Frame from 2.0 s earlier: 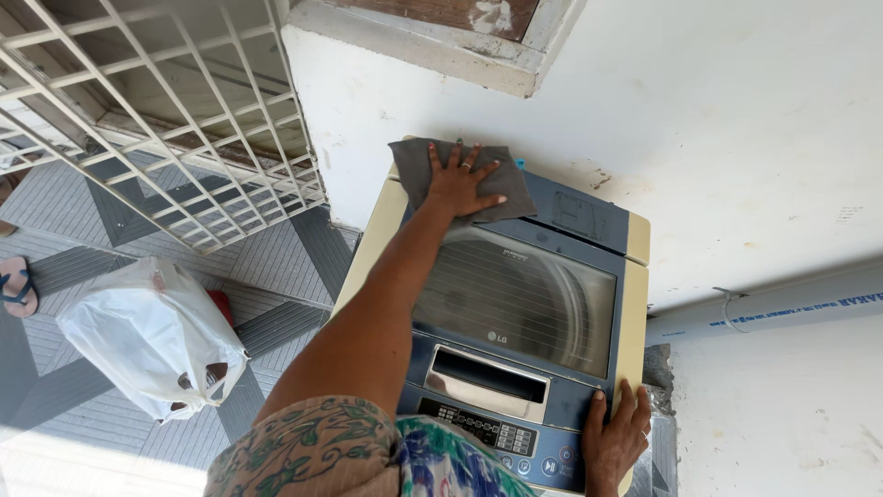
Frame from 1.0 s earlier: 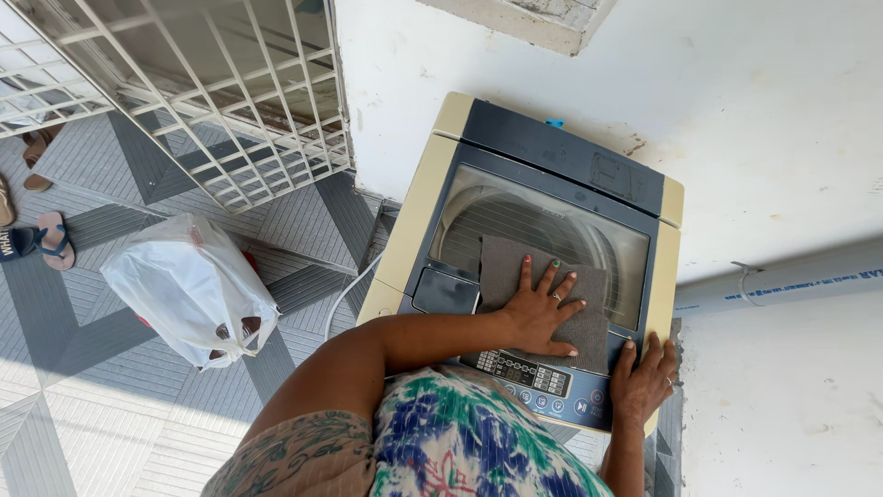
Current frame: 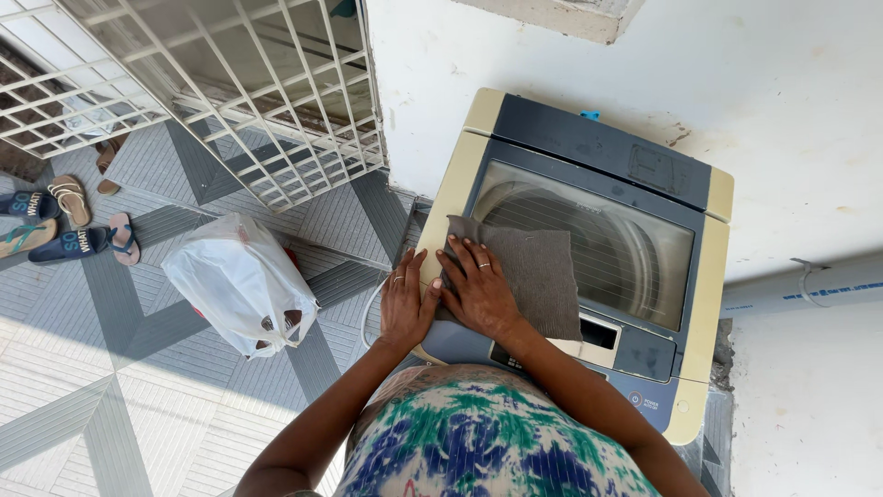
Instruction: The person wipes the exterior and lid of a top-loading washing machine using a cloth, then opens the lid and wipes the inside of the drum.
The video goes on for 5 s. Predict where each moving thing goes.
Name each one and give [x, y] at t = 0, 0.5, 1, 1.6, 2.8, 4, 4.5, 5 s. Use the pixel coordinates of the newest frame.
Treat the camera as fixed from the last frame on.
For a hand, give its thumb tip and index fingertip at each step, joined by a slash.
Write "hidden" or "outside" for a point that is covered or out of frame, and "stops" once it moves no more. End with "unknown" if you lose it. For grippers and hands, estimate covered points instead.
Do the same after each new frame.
gray cleaning cloth: [517, 280] [688, 368] [584, 333] [474, 229] [508, 140] [530, 217] [673, 303] [526, 280]
left hand: [437, 281]/[421, 251] [442, 283]/[425, 255] [443, 288]/[427, 259] [440, 287]/[413, 253] [505, 224]/[482, 191] [501, 200]/[482, 162] [512, 206]/[496, 177] [500, 190]/[491, 159]
right hand: [440, 292]/[442, 253] [653, 330]/[663, 312] [520, 325]/[535, 288] [425, 263]/[408, 244] [457, 138]/[455, 115] [469, 213]/[480, 178] [639, 276]/[665, 257] [466, 272]/[487, 244]

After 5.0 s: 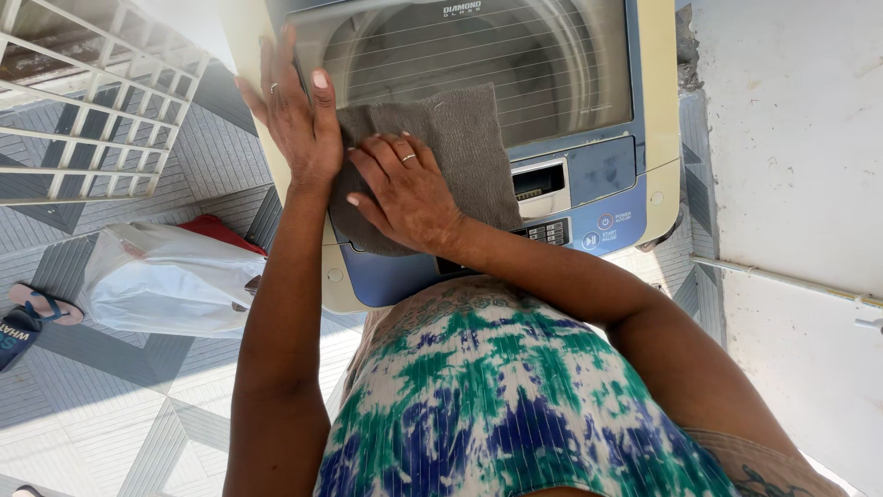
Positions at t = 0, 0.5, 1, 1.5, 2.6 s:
gray cleaning cloth: [425, 168] [616, 149] [442, 195] [490, 184] [485, 185]
left hand: [322, 75]/[288, 32] [347, 77]/[310, 34] [386, 135]/[369, 112] [543, 243]/[509, 195] [537, 254]/[513, 161]
right hand: [353, 202]/[356, 154] [569, 157]/[592, 127] [426, 221]/[432, 196] [520, 207]/[534, 200] [491, 223]/[505, 204]

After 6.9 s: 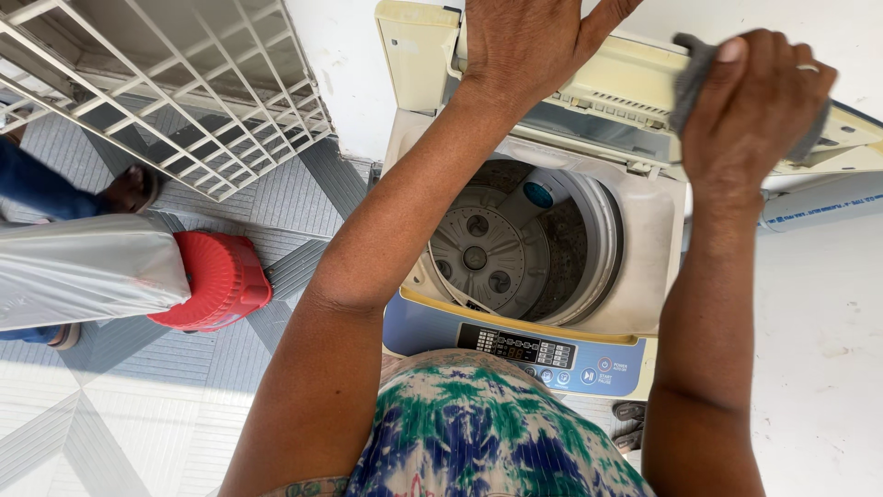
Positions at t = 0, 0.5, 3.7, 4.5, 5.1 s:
gray cleaning cloth: [738, 94] [667, 89] [419, 3] outside [641, 53]
washing machine lid with glass window: hidden [610, 100] [610, 84] [622, 83] [613, 90]
right hand: [750, 62]/[723, 81] [636, 25]/[626, 53] outside outside/[783, 26] outside/[786, 22]

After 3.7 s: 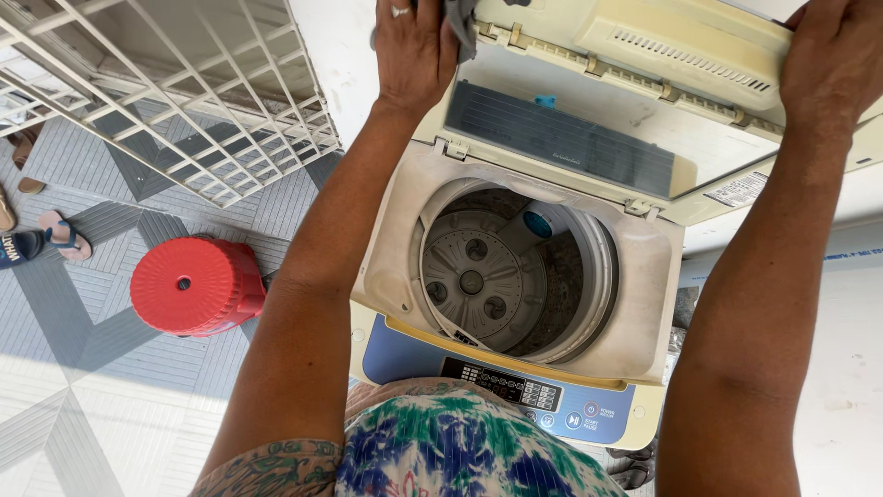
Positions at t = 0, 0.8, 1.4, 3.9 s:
gray cleaning cloth: [448, 21] outside [649, 73] [842, 119]
washing machine lid with glass window: [621, 104] [631, 101] [623, 106] [656, 81]
left hand: [455, 17]/outside outside [779, 101]/[794, 45] outside
right hand: outside/[804, 35] [837, 15]/[786, 59] outside/[787, 53] [834, 135]/outside

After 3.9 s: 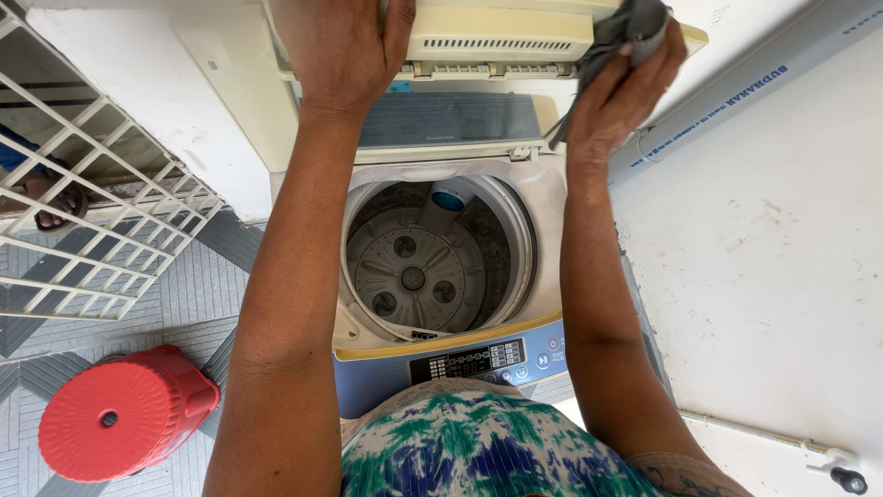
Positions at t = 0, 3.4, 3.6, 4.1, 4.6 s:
gray cleaning cloth: [618, 52] [568, 163] [695, 218] [700, 275] [539, 301]
washing machine lid with glass window: [448, 76] hidden [484, 158] [480, 247] [448, 238]
right hand: [619, 67]/[641, 20] [586, 176]/[582, 156] [720, 227]/[738, 205] [727, 250]/[734, 238] [559, 300]/[548, 260]

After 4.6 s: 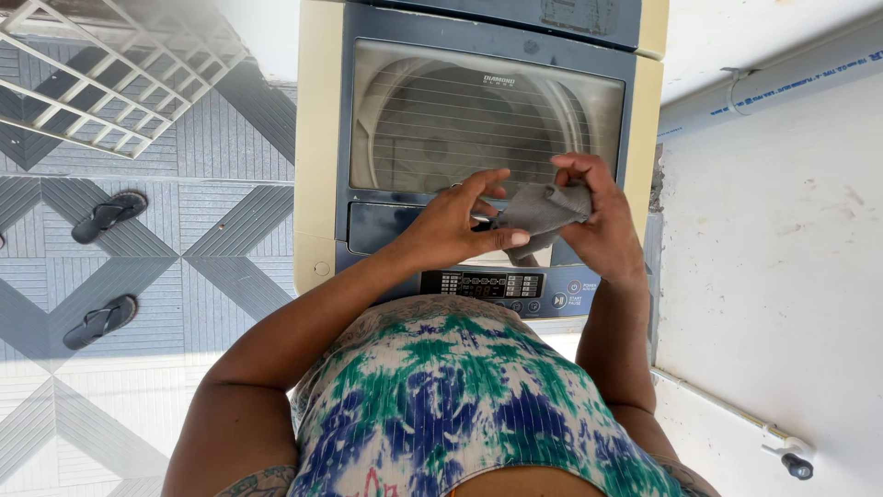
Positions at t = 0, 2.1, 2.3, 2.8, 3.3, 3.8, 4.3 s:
gray cleaning cloth: [535, 217] [550, 204] [538, 210] [325, 149] [565, 112] [579, 85] outside
left hand: [516, 241]/[504, 192] outside/[513, 354] [258, 259]/[369, 146] [323, 186]/[317, 138] [343, 169]/[309, 129] [337, 162]/[302, 120] [318, 156]/[285, 114]
right hand: [558, 221]/[557, 171] [524, 221]/[541, 194] [478, 217]/[484, 179] [257, 224]/[223, 197] [514, 58]/[536, 24] [555, 14]/outside outside

